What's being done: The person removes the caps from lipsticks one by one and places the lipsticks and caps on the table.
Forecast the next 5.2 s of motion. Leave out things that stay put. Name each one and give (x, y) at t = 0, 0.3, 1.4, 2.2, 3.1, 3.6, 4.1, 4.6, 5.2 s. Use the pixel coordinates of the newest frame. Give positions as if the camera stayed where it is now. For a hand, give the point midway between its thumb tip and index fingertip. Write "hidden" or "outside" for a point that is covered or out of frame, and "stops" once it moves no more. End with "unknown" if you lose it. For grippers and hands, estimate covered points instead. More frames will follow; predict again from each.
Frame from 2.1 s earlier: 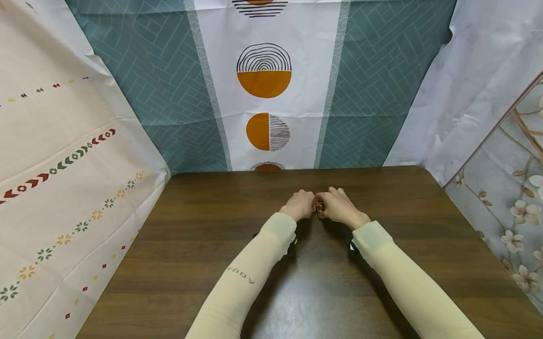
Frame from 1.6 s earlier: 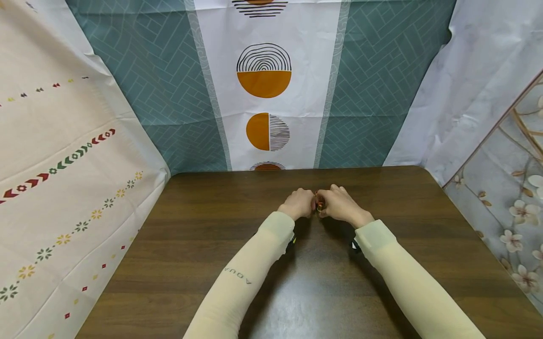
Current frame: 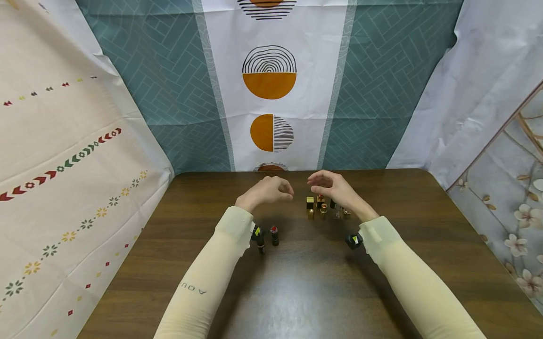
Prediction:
red lipstick in black tube: (275, 240) (275, 240) (275, 240) (275, 240) (280, 224) (283, 212) (286, 200) (288, 196) (292, 191)
dark lipstick cap with pink top: (274, 232) (274, 232) (274, 232) (274, 232) (277, 215) (276, 206) (277, 198) (279, 195) (282, 190)
left hand: (290, 198) (286, 198) (281, 214) (276, 235) (277, 215) (276, 207) (277, 201) (279, 197) (282, 192)
right hand: (308, 184) (304, 186) (290, 202) (286, 216) (279, 221) (280, 212) (283, 200) (286, 196) (289, 190)

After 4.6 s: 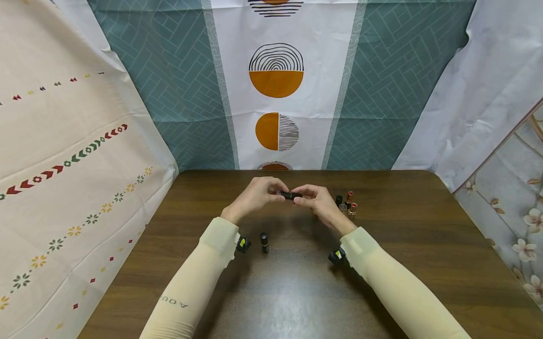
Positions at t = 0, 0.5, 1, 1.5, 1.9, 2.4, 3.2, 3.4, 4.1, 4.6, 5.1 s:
red lipstick in black tube: (294, 196) (297, 191) (301, 187) (302, 186) (304, 186) (318, 181) (319, 176) (318, 175) (326, 180) (334, 189) (350, 196)
dark lipstick cap with pink top: (284, 194) (287, 190) (290, 186) (292, 185) (294, 186) (280, 178) (293, 177) (296, 177) (304, 184) (313, 191) (328, 198)
left hand: (284, 196) (287, 191) (289, 188) (290, 186) (292, 187) (281, 180) (293, 178) (296, 179) (305, 184) (315, 191) (331, 198)
right hand: (291, 195) (295, 190) (297, 186) (299, 184) (301, 184) (316, 180) (318, 177) (319, 177) (327, 182) (330, 193) (346, 201)

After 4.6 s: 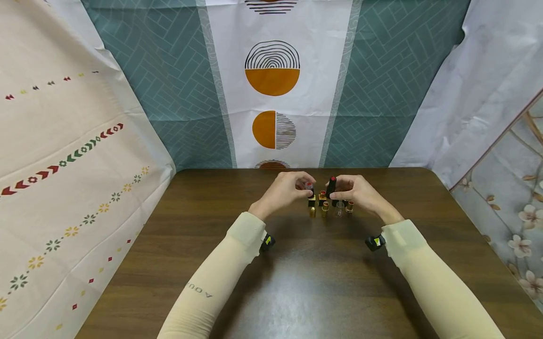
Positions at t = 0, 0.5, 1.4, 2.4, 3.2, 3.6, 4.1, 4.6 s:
red lipstick in black tube: (331, 187) (347, 194) (358, 214) (356, 223) stops
dark lipstick cap with pink top: (310, 189) (324, 196) (339, 212) (344, 223) stops
left hand: (312, 189) (327, 196) (342, 216) (345, 226) (341, 212) (327, 203) (299, 201) (282, 215)
right hand: (326, 192) (343, 199) (354, 219) (351, 228) (356, 205) (347, 196) (332, 195) (322, 197)

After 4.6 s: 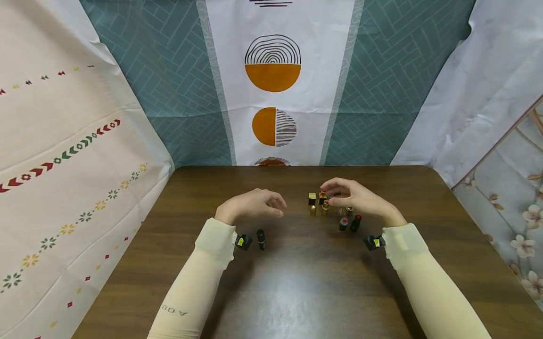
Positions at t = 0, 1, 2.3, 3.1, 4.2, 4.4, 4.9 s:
pink and black lipstick: (262, 245) (262, 245) (262, 245) (274, 222) (283, 200) (283, 198) (288, 186)
black lipstick cap: (260, 235) (260, 235) (262, 234) (267, 214) (270, 199) (270, 197) (274, 186)
left hand: (282, 214) (265, 232) (263, 238) (267, 217) (273, 200) (274, 198) (276, 188)
right hand: (323, 196) (296, 208) (277, 224) (269, 223) (282, 198) (282, 197) (287, 185)

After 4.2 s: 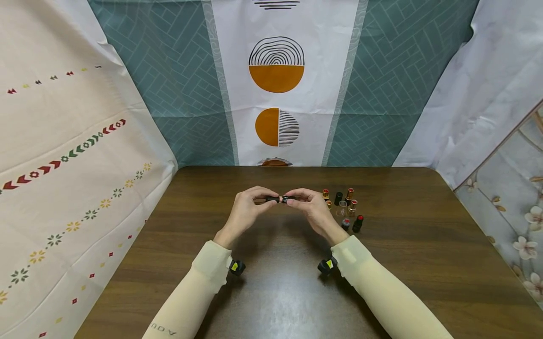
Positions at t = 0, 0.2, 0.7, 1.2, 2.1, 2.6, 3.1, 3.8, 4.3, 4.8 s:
pink and black lipstick: (286, 200) (286, 198) (291, 186) (297, 180) (301, 183) (323, 169) (323, 172) (330, 172) (331, 183) (334, 202)
black lipstick cap: (273, 199) (273, 197) (277, 186) (283, 180) (288, 183) (268, 170) (284, 173) (296, 174) (305, 183) (312, 198)
left hand: (276, 200) (276, 198) (279, 188) (285, 182) (288, 184) (268, 171) (285, 172) (298, 172) (307, 180) (315, 198)
right hand: (284, 198) (285, 196) (290, 185) (296, 178) (300, 180) (326, 167) (321, 170) (326, 171) (327, 184) (330, 203)

